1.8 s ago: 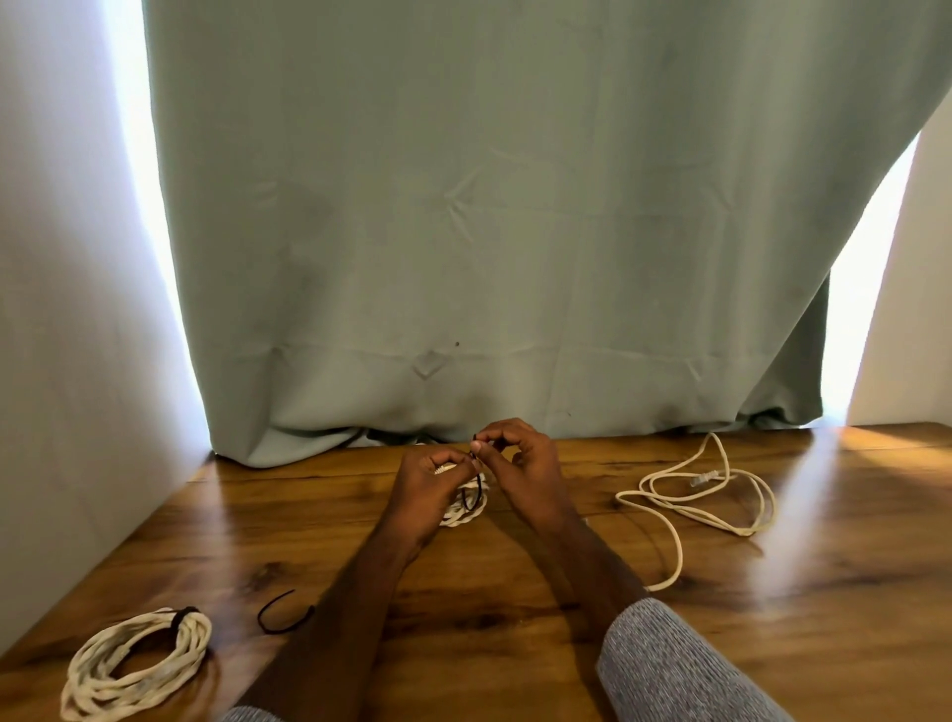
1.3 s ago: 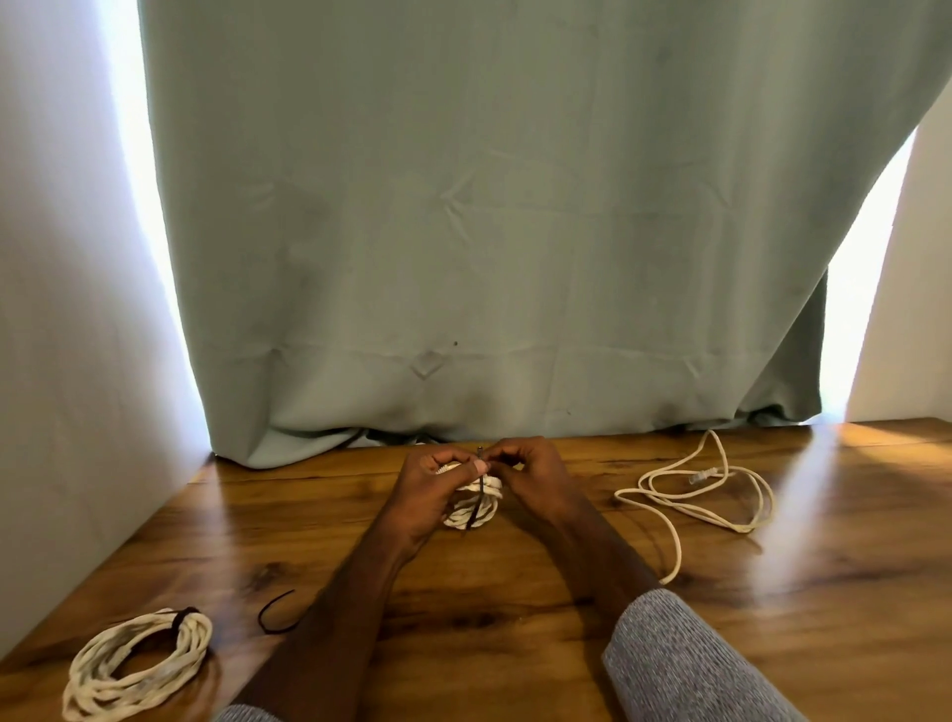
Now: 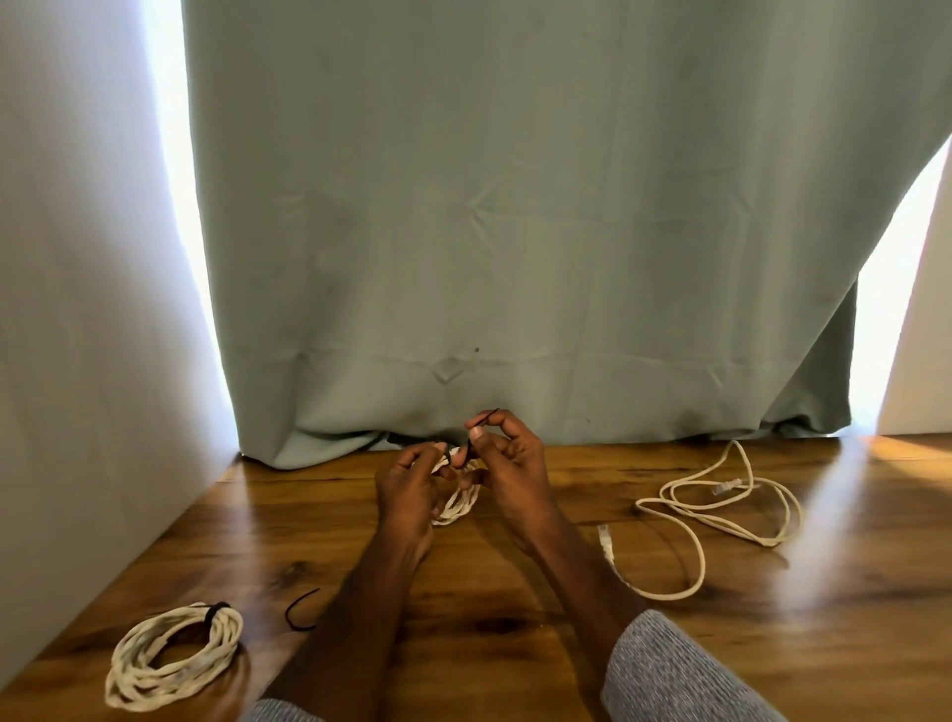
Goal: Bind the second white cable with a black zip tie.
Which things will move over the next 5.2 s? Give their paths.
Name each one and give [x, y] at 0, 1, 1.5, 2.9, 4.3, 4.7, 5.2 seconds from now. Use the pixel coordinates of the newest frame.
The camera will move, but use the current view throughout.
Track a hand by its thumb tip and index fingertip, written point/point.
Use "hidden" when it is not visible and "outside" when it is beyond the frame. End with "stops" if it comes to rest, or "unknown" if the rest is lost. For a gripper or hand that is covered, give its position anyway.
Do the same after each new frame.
coiled white cable: [457, 491] [450, 496] [453, 493] [461, 469] [478, 493] stops
black zip tie: [464, 441] [471, 498] [478, 510] [454, 459] [466, 474] [465, 476] [462, 481]
left hand: [439, 449]/[444, 450] [451, 454]/[456, 454] [453, 454]/[453, 456] [448, 442]/[456, 448] [465, 452]/[469, 468] stops
right hand: [474, 430]/[467, 429] [454, 476]/[455, 468] [454, 491]/[465, 489] [455, 485]/[437, 474] [464, 486]/[461, 479] [464, 485]/[454, 481] [461, 492]/[453, 492]

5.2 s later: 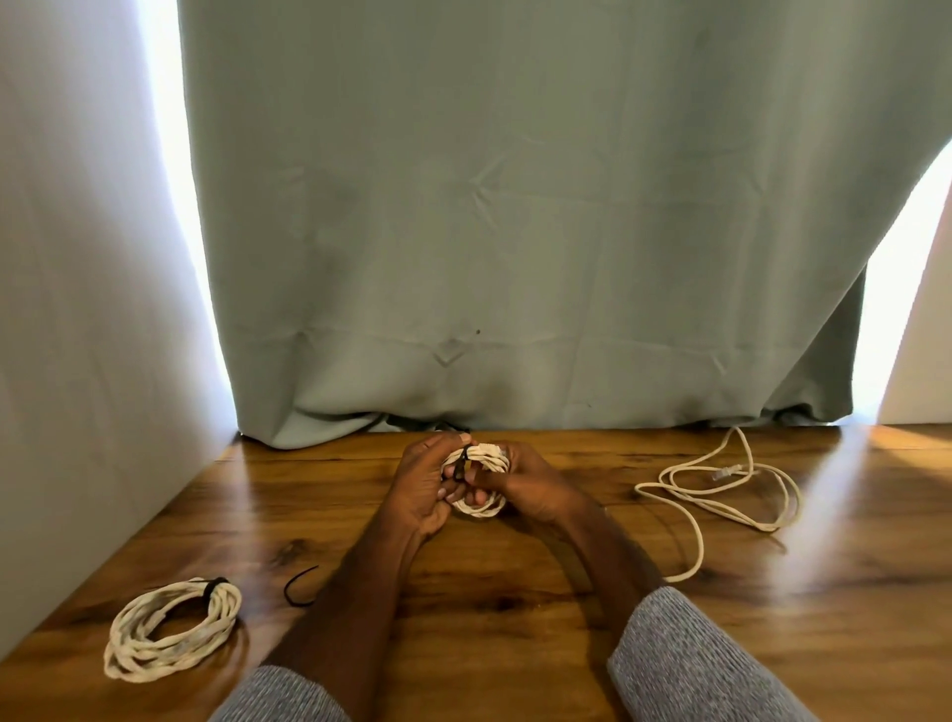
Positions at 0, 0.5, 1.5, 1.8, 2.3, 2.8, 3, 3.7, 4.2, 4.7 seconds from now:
coiled white cable: [478, 481] [485, 479] [502, 494] [503, 494] [505, 491] [503, 488] [497, 484] [477, 481] [484, 487] [485, 486]
black zip tie: [461, 463] [467, 457] [489, 442] [494, 434] [517, 436] [517, 426] [497, 420] [470, 470] [482, 458] [483, 456]
left hand: [467, 439]/[466, 456] [474, 436]/[470, 452] [496, 445]/[502, 457] [497, 446]/[506, 460] [503, 448]/[509, 458] [505, 447]/[507, 462] [485, 438]/[492, 454] [465, 442]/[472, 446] [478, 444]/[483, 453] [477, 443]/[484, 451]
right hand: [460, 474]/[452, 474] [517, 460]/[473, 455] [496, 444]/[491, 424] [492, 443]/[482, 446] [519, 432]/[515, 440] [521, 416]/[514, 424] [501, 416]/[495, 425] [471, 467]/[460, 454] [476, 471]/[487, 452] [497, 444]/[481, 451]

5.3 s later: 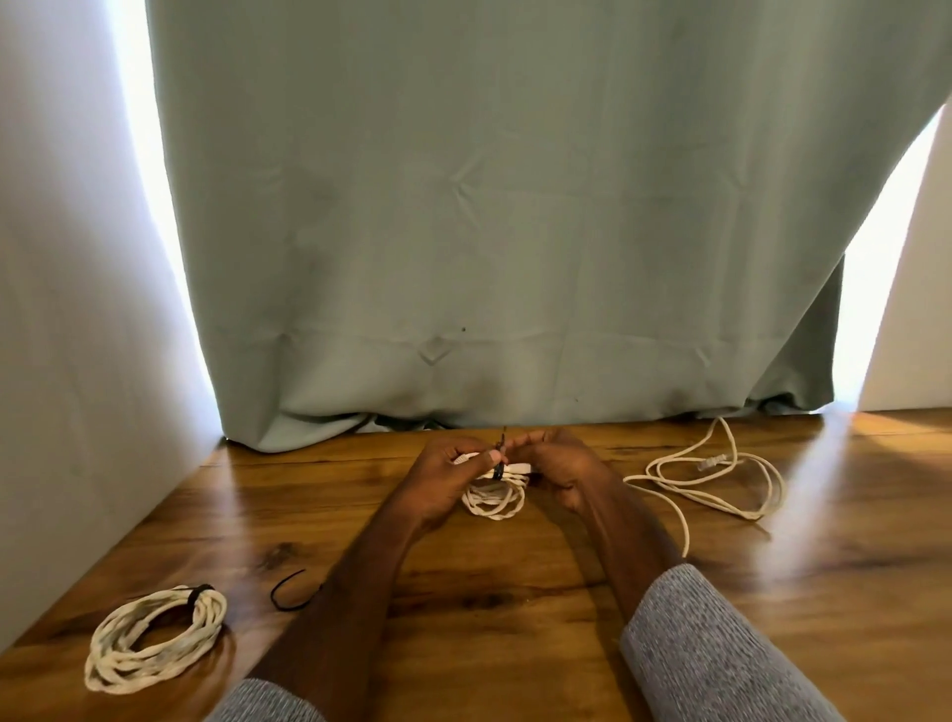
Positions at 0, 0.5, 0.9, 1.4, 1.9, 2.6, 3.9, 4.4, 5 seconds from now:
coiled white cable: [494, 488] [491, 481] [481, 479] [487, 477] [486, 476] [489, 479] [490, 474] [483, 452] [477, 467]
black zip tie: [500, 457] [486, 448] [489, 449] [492, 447] [489, 447] [487, 463] [491, 456] [492, 440] [484, 464]
left hand: [500, 452]/[508, 457] [490, 475]/[497, 474] [484, 460]/[488, 457] [486, 452]/[490, 454] [485, 456]/[488, 453] [485, 456]/[488, 458] [489, 454]/[490, 428] [500, 455]/[497, 441] [487, 473]/[483, 475]
right hand: [500, 459]/[496, 451] [484, 448]/[485, 450] [489, 435]/[488, 434] [494, 430]/[493, 432] [491, 432]/[493, 426] [500, 454]/[490, 447] [489, 435]/[486, 431] [496, 412]/[493, 417] [503, 460]/[489, 440]

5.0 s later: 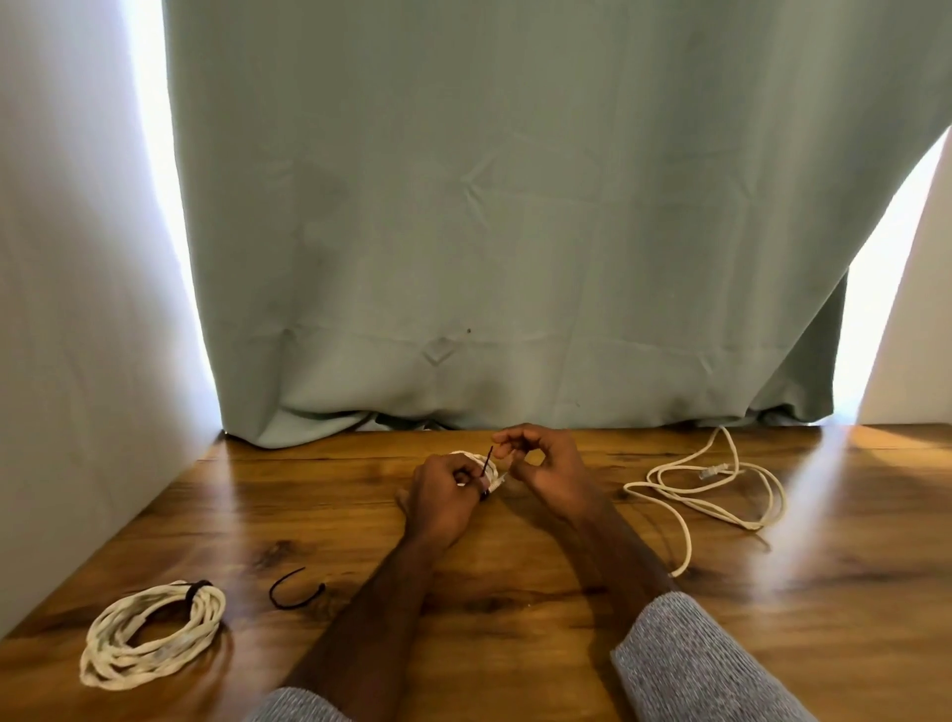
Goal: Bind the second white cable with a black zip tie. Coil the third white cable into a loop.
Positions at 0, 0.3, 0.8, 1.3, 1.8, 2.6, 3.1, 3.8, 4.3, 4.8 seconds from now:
coiled white cable: [479, 469] [471, 467] [473, 468] [472, 456] [454, 454] [223, 520] [206, 538] stops
black zip tie: [486, 466] [488, 461] [487, 470] [484, 477] [463, 467] [234, 513] [206, 564] stops
left hand: [489, 475]/[485, 477] [488, 468]/[486, 475] [477, 477]/[481, 474] [474, 475]/[477, 480] [468, 462]/[466, 466] [238, 508]/[229, 511] [191, 511]/[209, 516] [532, 513]/[562, 495] [569, 491]/[569, 491] [517, 434]/[552, 467]
right hand: [505, 463]/[492, 442] [489, 457]/[478, 468] [488, 458]/[480, 475] [484, 455]/[478, 473] [465, 471]/[464, 454] [246, 528]/[243, 512] [231, 541]/[227, 533] [574, 498]/[569, 500] [578, 494]/[578, 493] [553, 416]/[549, 409]

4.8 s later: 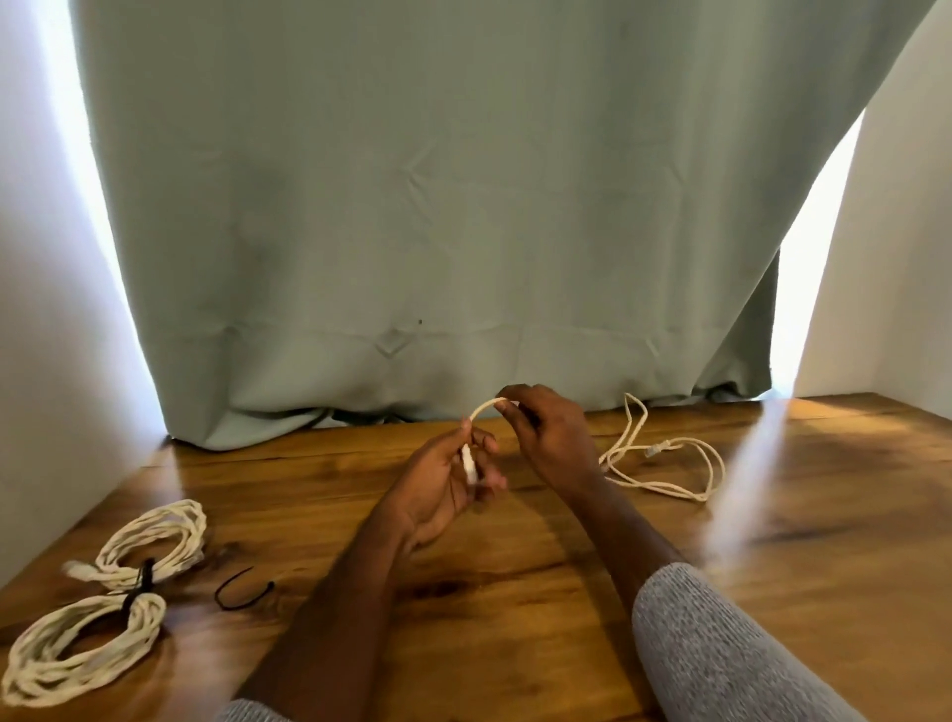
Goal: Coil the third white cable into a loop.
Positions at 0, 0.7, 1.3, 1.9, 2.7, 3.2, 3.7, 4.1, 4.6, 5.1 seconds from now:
white ethernet cable: [632, 454] [607, 457] [604, 470] [631, 497] [478, 468] [435, 445] [431, 467] [469, 470] [475, 470] [478, 459]
left hand: [467, 421]/[501, 452] [432, 417]/[463, 408] [453, 435]/[468, 468] [449, 420]/[457, 466] [450, 422]/[461, 451] [402, 409]/[437, 407] [415, 417]/[415, 399] [447, 442]/[462, 453] [473, 437]/[475, 461] [469, 423]/[475, 442]
right hand: [502, 402]/[498, 396] [465, 466]/[473, 458] [463, 491]/[463, 488] [477, 436]/[473, 437] [474, 424]/[461, 438] [466, 462]/[471, 475] [465, 510]/[458, 493] [469, 482]/[461, 473] [481, 429]/[470, 434] [483, 413]/[477, 436]

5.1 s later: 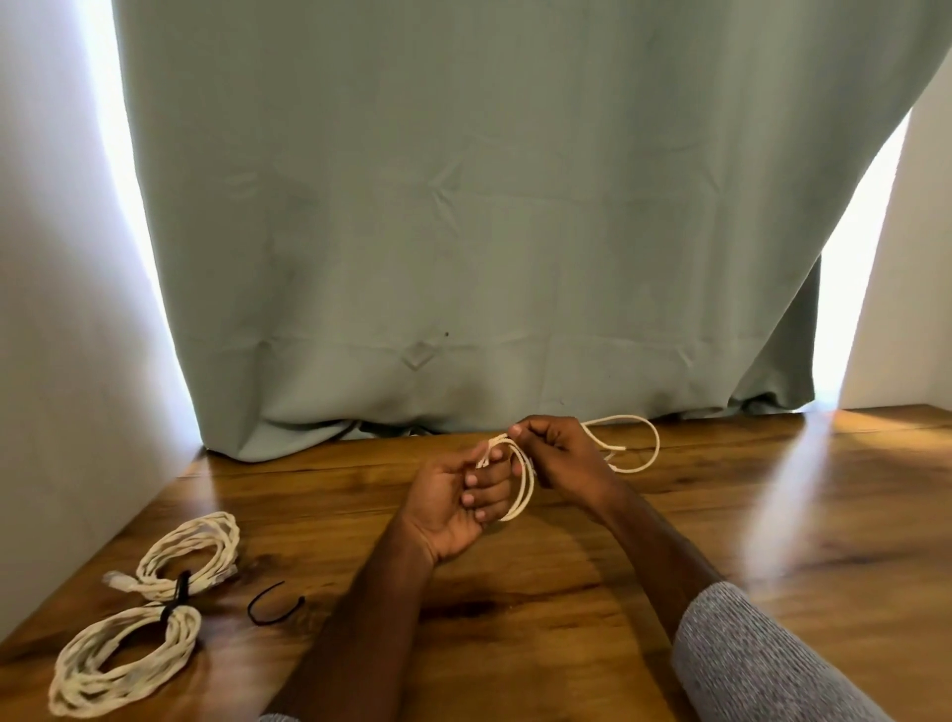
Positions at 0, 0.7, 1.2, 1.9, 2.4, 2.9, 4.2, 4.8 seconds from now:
white ethernet cable: [507, 476] [473, 440] [462, 464] [506, 465] [476, 458] [488, 469] [439, 428] [433, 457]
left hand: [497, 438]/[504, 457] [447, 408]/[483, 405] [447, 416]/[463, 411] [481, 449]/[499, 480] [458, 449]/[477, 473] [461, 419]/[469, 453] [401, 397]/[439, 386] [430, 414]/[446, 421]
right hand: [511, 427]/[504, 451] [498, 449]/[506, 466] [504, 530]/[507, 535] [527, 420]/[521, 408] [487, 451]/[477, 433] [499, 419]/[487, 447] [463, 476]/[466, 480] [461, 496]/[461, 488]

